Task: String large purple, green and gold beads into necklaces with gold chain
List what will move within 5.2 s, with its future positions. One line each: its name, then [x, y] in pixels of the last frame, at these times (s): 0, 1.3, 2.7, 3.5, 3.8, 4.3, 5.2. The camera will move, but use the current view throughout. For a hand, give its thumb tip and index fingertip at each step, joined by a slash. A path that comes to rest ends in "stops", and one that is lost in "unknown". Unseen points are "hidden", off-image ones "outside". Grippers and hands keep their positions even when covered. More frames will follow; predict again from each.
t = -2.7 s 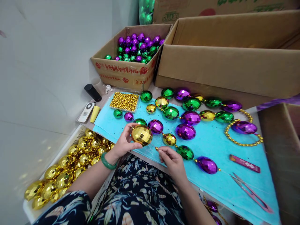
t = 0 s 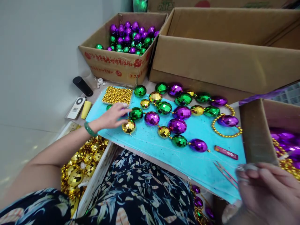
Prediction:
large green faceted bead: [140, 91] [140, 91] [147, 88] [152, 97] [148, 99] [154, 113] [157, 118]
long threading needle: hidden [148, 127] [164, 128] [162, 124] [159, 124] [161, 131] [163, 135]
small gold bead: hidden [133, 106] [171, 139] [171, 140] [168, 141] stops
left hand: [126, 119]/[132, 111] [131, 104]/[131, 101] [150, 89]/[148, 85] [149, 96]/[146, 90] [147, 99]/[142, 92] [159, 126]/[145, 100] [157, 125]/[152, 106]
right hand: [250, 163]/[249, 162] [159, 145]/[156, 146] [173, 141]/[170, 142] [173, 144]/[169, 145] [171, 145]/[167, 146] [167, 143]/[164, 144] [168, 144]/[166, 144]

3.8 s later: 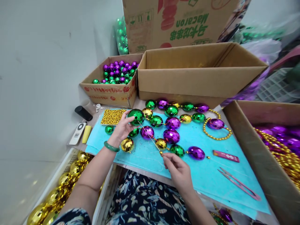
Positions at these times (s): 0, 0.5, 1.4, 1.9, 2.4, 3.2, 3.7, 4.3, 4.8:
large green faceted bead: [136, 117] [142, 128] [145, 132] [147, 134] [151, 145] [150, 160] [145, 150] [136, 146] [136, 146]
long threading needle: [150, 137] [153, 144] [157, 148] [158, 149] [149, 134] [160, 137] [192, 133] [248, 127] [175, 134]
left hand: [135, 117]/[131, 112] [148, 139]/[134, 118] [145, 138]/[140, 122] [149, 142]/[144, 125] [149, 134]/[153, 136] [160, 144]/[163, 133] [148, 160]/[154, 155] [123, 121]/[123, 118] [117, 118]/[120, 117]
right hand: [163, 156]/[162, 158] [160, 154]/[159, 156] [162, 156]/[161, 156] [163, 155]/[161, 156] [161, 153]/[162, 149] [158, 148]/[157, 150] unknown

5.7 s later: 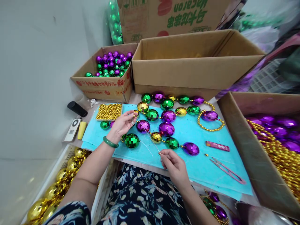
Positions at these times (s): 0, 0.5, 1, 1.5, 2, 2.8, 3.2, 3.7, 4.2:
large purple faceted bead: [166, 129] [166, 129] [166, 129] [169, 131] [149, 117] [146, 116] [158, 126] [156, 127] [156, 129]
long threading needle: [149, 135] [148, 134] [157, 136] [170, 142] [164, 137] [161, 138] [166, 145] stops
small gold bead: [135, 114] [137, 115] [164, 151] [179, 158] [174, 155] [171, 154] [171, 151] stops
left hand: [133, 115]/[133, 112] [136, 117]/[137, 112] [157, 120]/[156, 116] [180, 135]/[169, 125] [145, 110]/[151, 111] [143, 112]/[144, 112] [165, 136]/[151, 120] [163, 136]/[148, 120] [163, 139]/[148, 121]
right hand: [160, 153]/[160, 155] [160, 153]/[159, 155] [166, 153]/[164, 153] [181, 160]/[178, 160] [178, 159]/[175, 160] [173, 157]/[171, 159] [173, 153]/[170, 154] stops

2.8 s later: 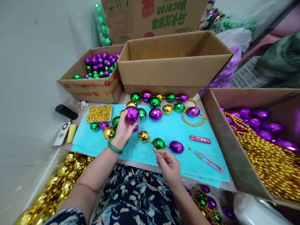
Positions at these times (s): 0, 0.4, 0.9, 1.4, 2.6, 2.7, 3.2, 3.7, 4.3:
large purple faceted bead: [132, 115] [141, 124] [140, 125] [139, 126] [139, 128] stops
long threading needle: [146, 135] [151, 141] stops
left hand: [128, 111]/[130, 111] [145, 132]/[134, 118] [143, 133]/[132, 118] [143, 136]/[131, 119] [140, 135]/[134, 117] [140, 134]/[133, 117] [141, 137]/[135, 117] [141, 137]/[134, 118] [139, 134]/[133, 117]
right hand: [156, 152]/[155, 154] [156, 149]/[155, 149] [155, 148]/[154, 149] [154, 148]/[154, 149] [155, 149]/[155, 150] [155, 149]/[154, 150] stops

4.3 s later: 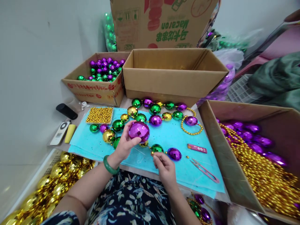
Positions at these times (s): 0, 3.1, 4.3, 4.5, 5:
large purple faceted bead: [139, 133] [124, 121] [117, 122] stops
long threading needle: [149, 148] [138, 140] [121, 133] [119, 133] [118, 133]
small gold bead: [152, 153] [145, 146] hidden hidden hidden
left hand: [141, 139]/[135, 122] [115, 121]/[116, 115] [110, 118]/[118, 117] [111, 119]/[117, 119] [111, 119]/[115, 121]
right hand: [153, 155]/[151, 156] [147, 145]/[145, 147] [129, 141]/[124, 139] [126, 138]/[120, 137] [123, 134]/[117, 133]

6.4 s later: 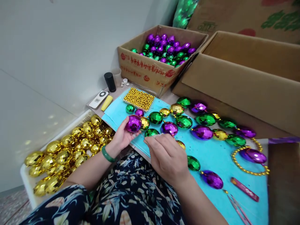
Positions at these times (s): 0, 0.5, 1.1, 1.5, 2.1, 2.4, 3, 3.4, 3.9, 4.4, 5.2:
large purple faceted bead: [134, 124] [125, 127] [126, 127] [125, 127] [126, 128] [136, 129] [188, 166] stops
long threading needle: [141, 136] [128, 133] [128, 130] [128, 128] [152, 135] [166, 139] [191, 146] [231, 157] [246, 153] [259, 150] [180, 134]
left hand: [128, 117]/[136, 119] [121, 120]/[126, 122] [121, 121]/[127, 122] [122, 121]/[127, 122] [122, 122]/[128, 124] [128, 120]/[134, 118] [200, 152]/[212, 158] [191, 184]/[200, 171] [169, 134]/[175, 128] [142, 104]/[144, 104] [167, 109]/[168, 105]
right hand: [152, 143]/[142, 140] [135, 140]/[129, 139] [132, 138]/[128, 138] [133, 131]/[130, 130] [131, 133]/[125, 133] [146, 139]/[143, 139] [181, 158]/[176, 156] [223, 168]/[215, 166] outside [234, 176]/[236, 174] [193, 157]/[189, 156]

